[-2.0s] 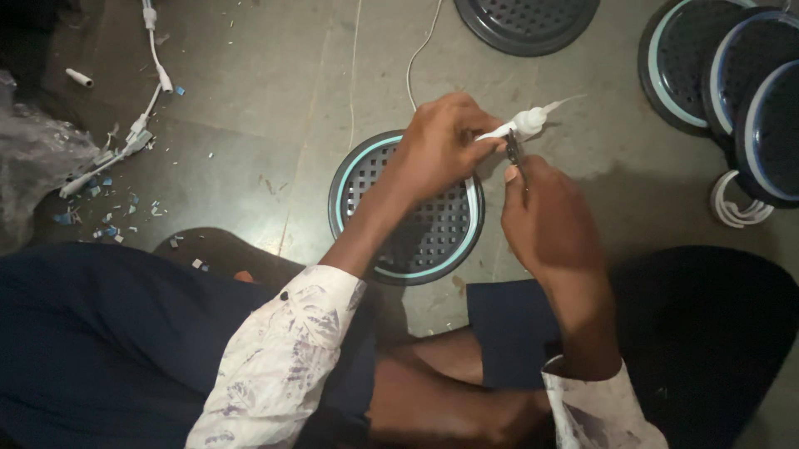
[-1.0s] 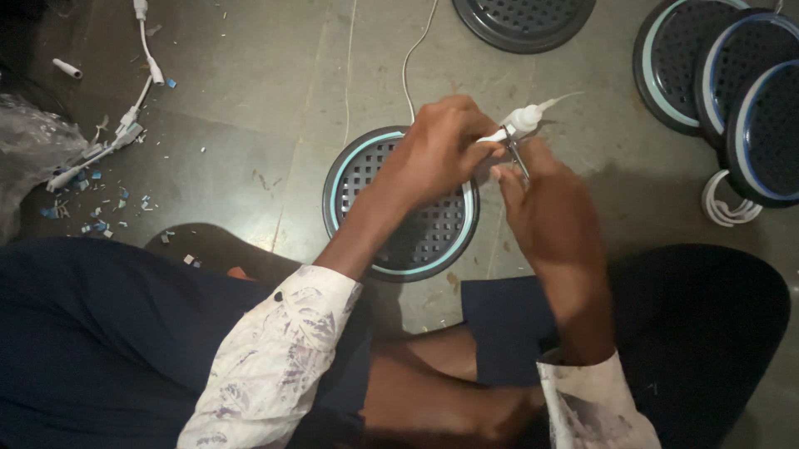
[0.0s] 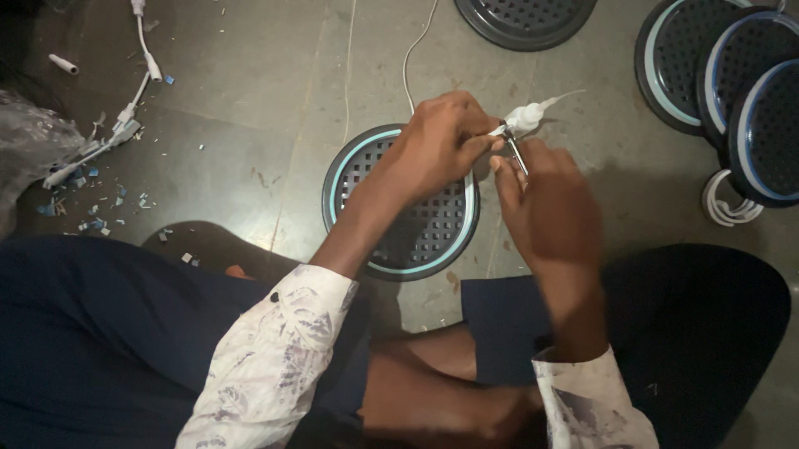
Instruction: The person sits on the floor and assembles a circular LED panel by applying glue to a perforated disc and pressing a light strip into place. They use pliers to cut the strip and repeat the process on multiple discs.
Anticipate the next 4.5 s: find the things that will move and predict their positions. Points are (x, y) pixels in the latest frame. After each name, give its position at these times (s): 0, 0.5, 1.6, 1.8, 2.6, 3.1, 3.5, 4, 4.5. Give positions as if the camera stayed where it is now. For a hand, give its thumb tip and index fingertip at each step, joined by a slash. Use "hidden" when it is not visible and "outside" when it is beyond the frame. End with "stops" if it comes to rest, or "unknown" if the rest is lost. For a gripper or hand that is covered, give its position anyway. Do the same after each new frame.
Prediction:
red-handled cutting pliers: (517, 156) (519, 184) (548, 209) stops
left hand: (493, 139)/(500, 131) (473, 135)/(474, 119) (397, 125)/(413, 110) (400, 124)/(413, 108) (398, 120)/(408, 115) (399, 115)/(405, 113) (392, 128)/(410, 118) (388, 128)/(416, 120) (388, 153)/(411, 128)
right hand: (497, 163)/(519, 156) (493, 192)/(521, 202) (469, 182)/(470, 157) (473, 182)/(473, 157) (469, 181)/(462, 148) (467, 182)/(445, 142) (462, 171)/(444, 142) (461, 171)/(444, 142) (468, 199)/(483, 163)

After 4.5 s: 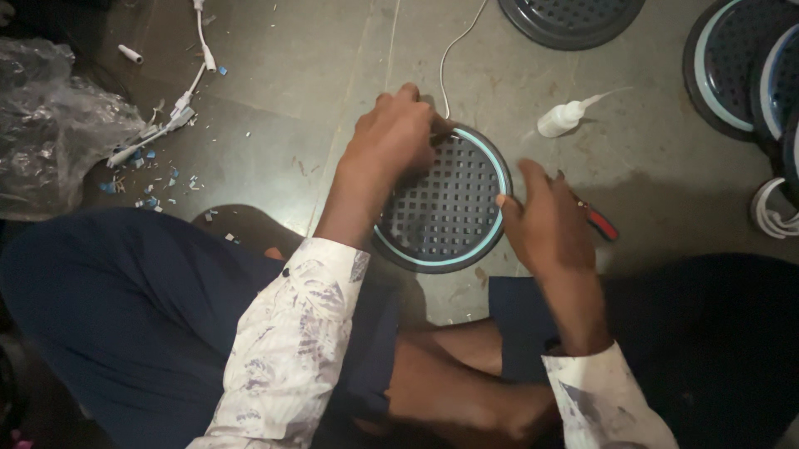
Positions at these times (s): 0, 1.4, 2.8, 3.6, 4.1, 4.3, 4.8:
black perforated disc: (437, 197) (448, 191) stops
light blue LED strip with white wire: (436, 263) (461, 259) stops
white glue bottle with long nozzle: (562, 118) (562, 118) (562, 118) (562, 118) (562, 118) (571, 119) (554, 187)
left hand: (424, 150)/(449, 125) (416, 120)/(427, 110) (422, 119)/(437, 114) (447, 111)/(474, 104) (443, 112)/(476, 109) stops
right hand: (501, 199)/(519, 164) (519, 165)/(500, 134) (552, 148)/(549, 145) (504, 138)/(493, 117) (556, 149)/(590, 122) (551, 127)/(568, 99) (546, 188)/(567, 161)

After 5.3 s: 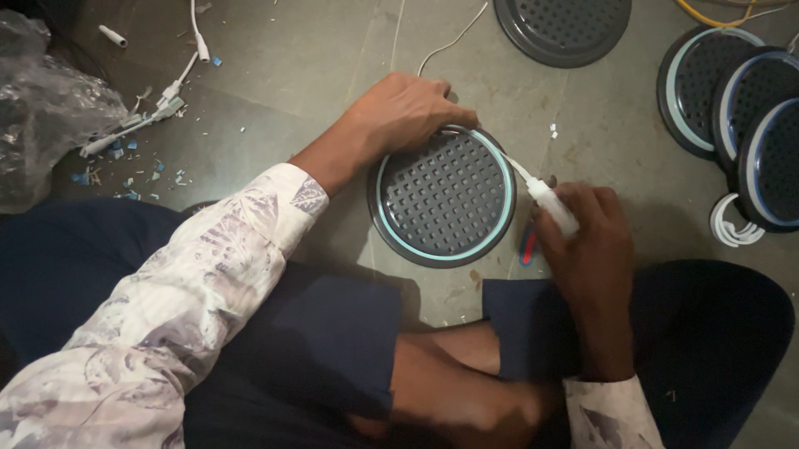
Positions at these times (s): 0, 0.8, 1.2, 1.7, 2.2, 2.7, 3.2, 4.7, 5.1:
white glue bottle with long nozzle: (551, 205) (550, 200) (581, 195) (575, 194) (547, 185) (527, 174) (528, 170) (514, 165) (511, 164)
left hand: (439, 128)/(474, 122) (439, 131)/(473, 123) (437, 128)/(476, 122) (433, 133)/(473, 125) (435, 129)/(472, 125) (435, 136)/(467, 127) (438, 138)/(469, 129) (425, 130)/(471, 124) (422, 128)/(471, 122)
right hand: (542, 213)/(558, 193) (542, 213)/(556, 190) (569, 206)/(589, 193) (563, 200)/(581, 185) (536, 195)/(549, 170) (520, 182)/(530, 163) (518, 180)/(534, 155) (510, 178)/(517, 152) (508, 177)/(515, 149)

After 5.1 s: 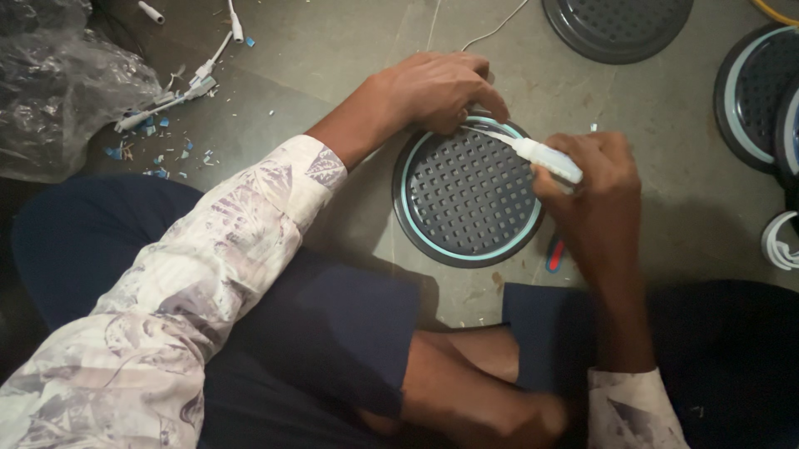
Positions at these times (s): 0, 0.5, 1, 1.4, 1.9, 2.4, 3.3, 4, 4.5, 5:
black perforated disc: (469, 191) (469, 191) (469, 191) (469, 191) (469, 191) (469, 191) (469, 191) (469, 191) (463, 185) outside
light blue LED strip with white wire: (484, 256) (482, 255) (483, 254) (477, 255) (464, 264) (466, 260) (468, 258) (471, 256) (474, 251) (665, 256)
white glue bottle with long nozzle: (547, 160) (547, 157) (583, 174) (612, 126) (560, 112) (553, 101) stops
left hand: (454, 119)/(505, 117) (456, 117)/(504, 116) (458, 122)/(503, 117) (460, 119)/(501, 117) (446, 131)/(498, 123) (445, 129)/(494, 124) (445, 130)/(488, 121) (398, 98)/(396, 94) (409, 170)/(381, 168) (301, 68)/(348, 106)
right hand: (542, 173)/(551, 145) (540, 171)/(551, 143) (566, 180)/(582, 162) (603, 137)/(620, 115) (547, 121)/(568, 108) (554, 137)/(599, 108) (545, 175)/(537, 179) (542, 173)/(541, 177) (515, 164)/(538, 186) (640, 125)/(703, 82)

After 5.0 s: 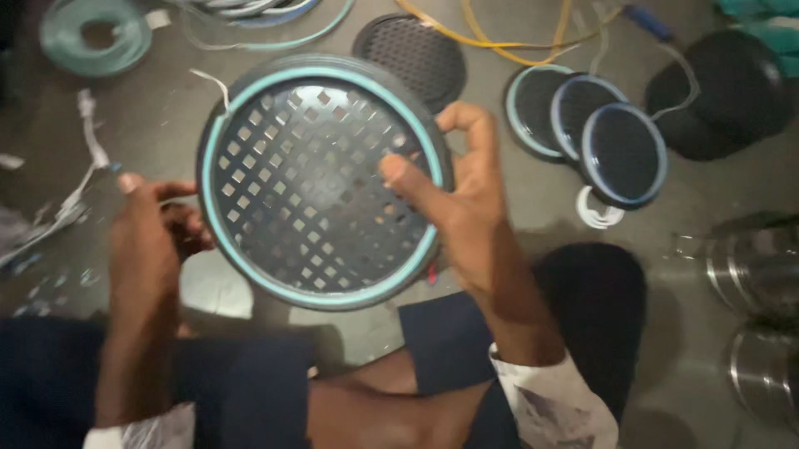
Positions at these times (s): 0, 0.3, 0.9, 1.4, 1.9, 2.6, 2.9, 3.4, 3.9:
black perforated disc: (325, 182) (644, 94) (687, 188) (651, 150) stops
light blue LED strip with white wire: (402, 279) (685, 203) (666, 233) (608, 210) stops
black perforated disc: (412, 57) (412, 57) (412, 57) (412, 57) (390, 52) (231, 171) (295, 206) (326, 196) (321, 231)
light blue LED strip with white wire: (340, 15) (340, 15) (340, 15) (340, 15) (340, 15) (340, 15) (340, 15) (340, 15) outside
left hand: (125, 184)/(193, 202) (199, 199)/(229, 208) (263, 221)/(261, 214) (325, 152)/(320, 144) (358, 66)/(327, 83) (151, 160)/(170, 163) (230, 197)/(233, 205) (253, 159)/(250, 167) (268, 48)/(254, 7)
right hand: (400, 172)/(440, 129) (731, 121)/(760, 103) (719, 214)/(715, 206) (538, 108)/(533, 102) (430, 90)/(452, 62) (462, 77)/(456, 76) (474, 84)/(467, 87) (329, 247)/(325, 228) (317, 283)/(306, 242)

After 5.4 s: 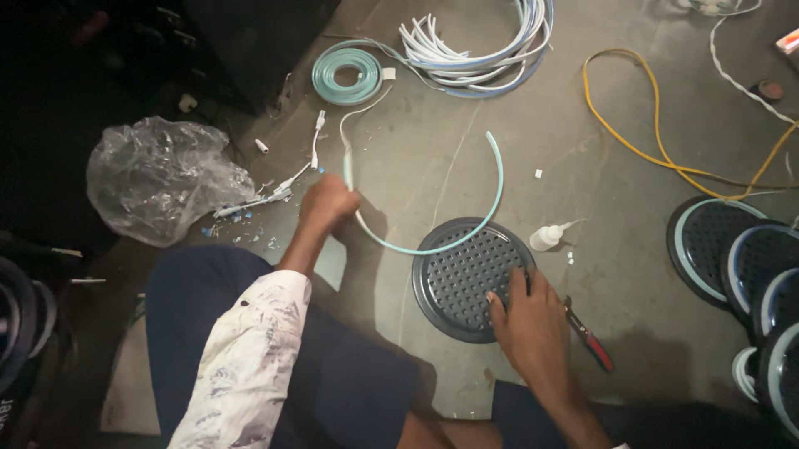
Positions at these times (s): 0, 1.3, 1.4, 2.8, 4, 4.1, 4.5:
white glue bottle with long nozzle: (547, 237) (547, 237) (547, 237) (536, 255) (541, 246) (537, 249) (529, 249)
black perforated disc: (474, 279) (478, 282) (478, 283) (456, 291) stops
light blue LED strip with white wire: (454, 244) (410, 353) (410, 353) (395, 348) (385, 349) stops
left hand: (355, 201)/(349, 197) (431, 242)/(424, 226) (442, 250)/(433, 222) (442, 230)/(443, 224) (428, 238)/(440, 235) stops
right hand: (492, 299)/(516, 270) (480, 316)/(504, 309) (502, 306)/(531, 295) (525, 260)/(532, 255) (537, 255)/(548, 236) (535, 257)/(544, 238) (533, 257)/(539, 239)

